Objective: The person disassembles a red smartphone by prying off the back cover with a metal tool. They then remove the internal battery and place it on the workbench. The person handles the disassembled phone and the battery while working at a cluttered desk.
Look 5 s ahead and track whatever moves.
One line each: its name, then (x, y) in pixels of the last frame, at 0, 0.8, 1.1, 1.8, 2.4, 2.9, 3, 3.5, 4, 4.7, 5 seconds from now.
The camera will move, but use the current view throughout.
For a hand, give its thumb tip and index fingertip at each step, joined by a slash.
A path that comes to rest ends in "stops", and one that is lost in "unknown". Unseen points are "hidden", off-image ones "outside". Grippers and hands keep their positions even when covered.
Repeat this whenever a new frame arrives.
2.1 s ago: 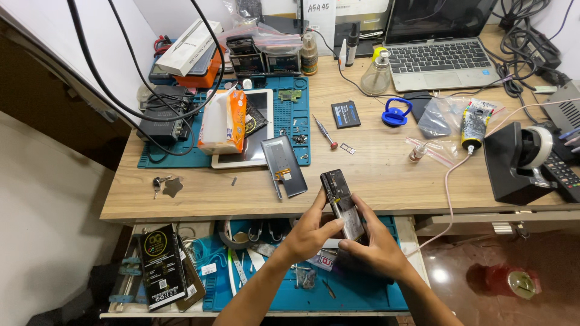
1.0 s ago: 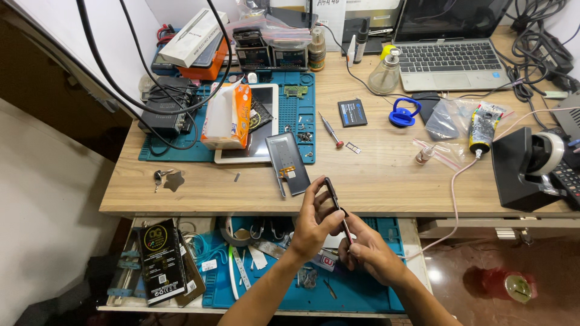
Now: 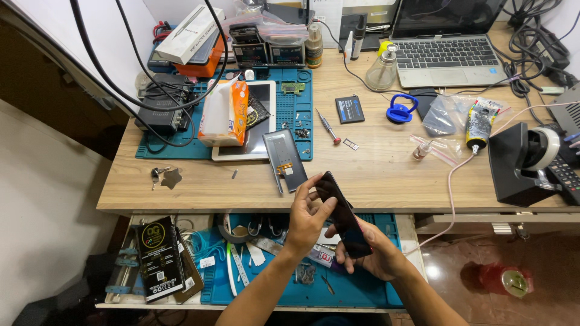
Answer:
opened smartphone with exposed battery: (343, 215) (342, 218) (346, 218) (347, 207) (348, 204) (352, 204) (352, 204) (352, 196) stops
left hand: (333, 200)/(323, 176) (330, 199)/(320, 181) (348, 213)/(322, 176) (316, 196)/(321, 178) (315, 193)/(321, 184) (315, 193)/(319, 188) (315, 194)/(318, 189) (312, 197)/(315, 189) (313, 199)/(314, 190) (316, 202)/(317, 194) (318, 203)/(318, 195)
right hand: (367, 232)/(330, 224) (361, 242)/(330, 228) (373, 226)/(338, 238) (348, 244)/(364, 189) (352, 234)/(378, 183) (357, 230)/(388, 185) (357, 229)/(388, 188) (363, 225)/(432, 186) (363, 223)/(415, 182) (353, 224)/(363, 194) (360, 216)/(353, 200)

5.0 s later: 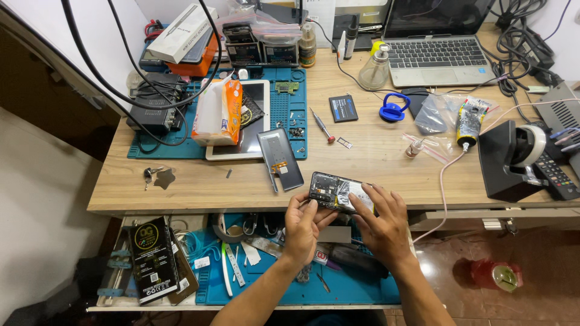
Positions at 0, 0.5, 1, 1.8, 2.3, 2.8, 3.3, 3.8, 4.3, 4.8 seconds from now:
silver screwdriver with red cap: (322, 126) (322, 126) (322, 126) (322, 126) (318, 125) (330, 122) (393, 165) (388, 174) (369, 151) (382, 135)
left hand: (313, 201)/(313, 193) (322, 205)/(319, 196) (322, 208)/(320, 196) (226, 182)/(231, 177) (249, 183)/(252, 178) (250, 184)/(251, 177) (304, 192)/(309, 187) (340, 206)/(330, 183) stops
right hand: (355, 214)/(348, 197) (363, 211)/(345, 197) (369, 207)/(351, 194) (360, 207)/(352, 190) (322, 138)/(329, 135) (333, 127)/(333, 122) (393, 168)/(402, 163) (390, 173)/(396, 165) (365, 155)/(370, 153) (373, 152)/(378, 146)

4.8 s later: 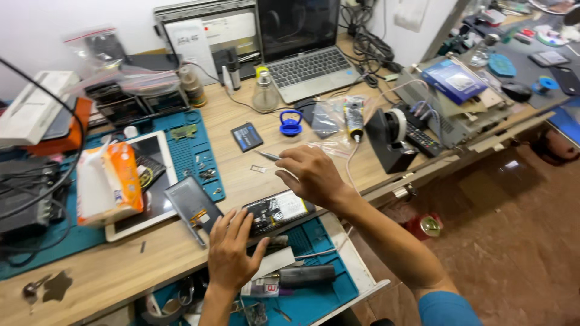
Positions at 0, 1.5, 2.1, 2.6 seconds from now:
silver screwdriver with red cap: (275, 158) (242, 182) (242, 182) (265, 160)
blue replacement battery box: (453, 79) (308, 210) outside (97, 294)
left hand: (267, 238)/(252, 214) (221, 268)/(228, 223) outside outside
right hand: (276, 173)/(278, 166) (338, 235)/(321, 180) (289, 220)/(278, 195) (270, 165)/(277, 158)

